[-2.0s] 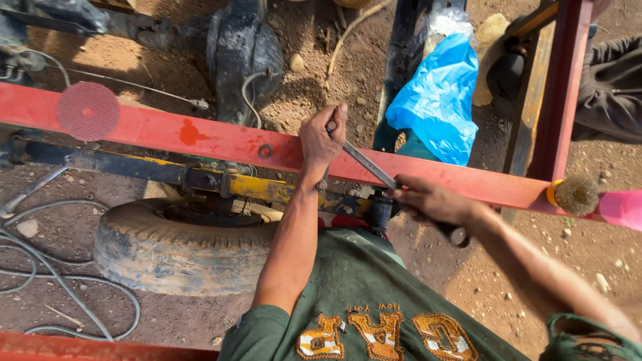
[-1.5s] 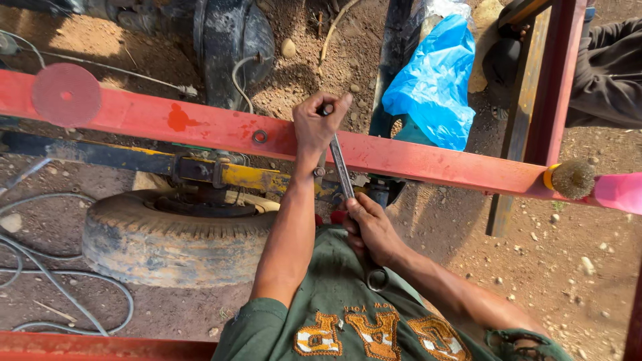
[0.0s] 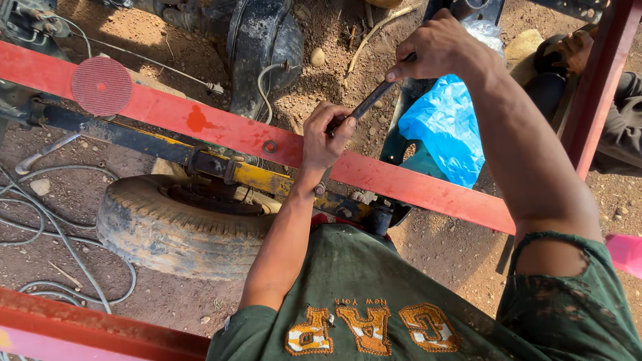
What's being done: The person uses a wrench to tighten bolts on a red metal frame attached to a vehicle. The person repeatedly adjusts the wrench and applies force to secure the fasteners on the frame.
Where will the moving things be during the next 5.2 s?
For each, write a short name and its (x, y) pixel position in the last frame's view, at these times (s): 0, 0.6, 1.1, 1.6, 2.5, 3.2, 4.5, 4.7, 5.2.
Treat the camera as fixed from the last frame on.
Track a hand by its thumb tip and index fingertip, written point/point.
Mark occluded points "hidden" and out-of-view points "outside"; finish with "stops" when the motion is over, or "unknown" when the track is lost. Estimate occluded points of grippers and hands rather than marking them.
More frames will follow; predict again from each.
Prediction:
long metal ring wrench: (393, 77) (417, 137) (413, 167) (361, 203) (409, 161) (408, 107) (351, 200) (370, 186) (411, 103)
left hand: (352, 119)/(349, 114) (348, 114)/(344, 125) (349, 111)/(347, 118) (355, 110)/(344, 121) (278, 137)/(305, 116) (329, 137)/(348, 114) (345, 116)/(339, 124) (345, 115)/(343, 118) (355, 120)/(341, 122)
right hand: (389, 79)/(404, 66) (413, 136)/(433, 144) (422, 174)/(411, 174) (363, 203)/(354, 211) (407, 161)/(415, 176) (402, 114)/(415, 110) (351, 200)/(344, 205) (377, 192)/(373, 201) (398, 109)/(413, 101)

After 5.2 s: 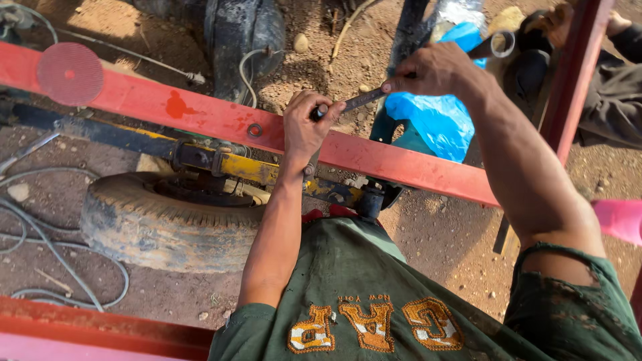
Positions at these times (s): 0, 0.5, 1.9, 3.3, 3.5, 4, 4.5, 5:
long metal ring wrench: (399, 85) (400, 99) (374, 176) (368, 116) (372, 128) (369, 135) (374, 158) (352, 184)
left hand: (344, 104)/(330, 108) (337, 101)/(331, 111) (312, 121)/(321, 115) (303, 130)/(303, 128) (300, 131)/(300, 128) (292, 135)/(294, 133) (301, 130)/(308, 111) (283, 112)/(316, 115)
right hand: (386, 92)/(402, 85) (387, 105)/(404, 103) (374, 177)/(383, 185) (361, 122)/(359, 118) (367, 134)/(370, 127) (381, 139)/(395, 140) (386, 165)/(385, 171) (366, 192)/(377, 201)

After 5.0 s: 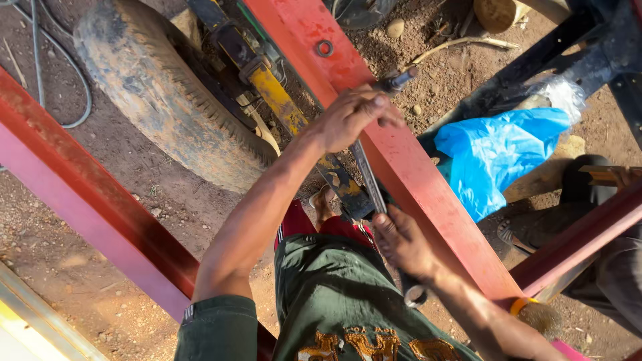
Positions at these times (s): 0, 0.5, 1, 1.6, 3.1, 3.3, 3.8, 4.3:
long metal ring wrench: (378, 204) (336, 204) (296, 205) (345, 209) (423, 183) (411, 197) (373, 219) (329, 215)
left hand: (383, 99)/(396, 124) (393, 107)/(383, 143) (390, 116)/(384, 146) (356, 99)/(388, 120) (379, 100)/(378, 111) (380, 103)/(381, 114) (406, 117)/(403, 124) (409, 133)/(411, 134)
right hand: (379, 217)/(381, 232) (335, 219)/(323, 234) (282, 204)/(267, 211) (349, 227)/(340, 228) (427, 188)/(430, 203) (413, 203)/(412, 216) (373, 227)/(363, 236) (319, 218)/(313, 227)

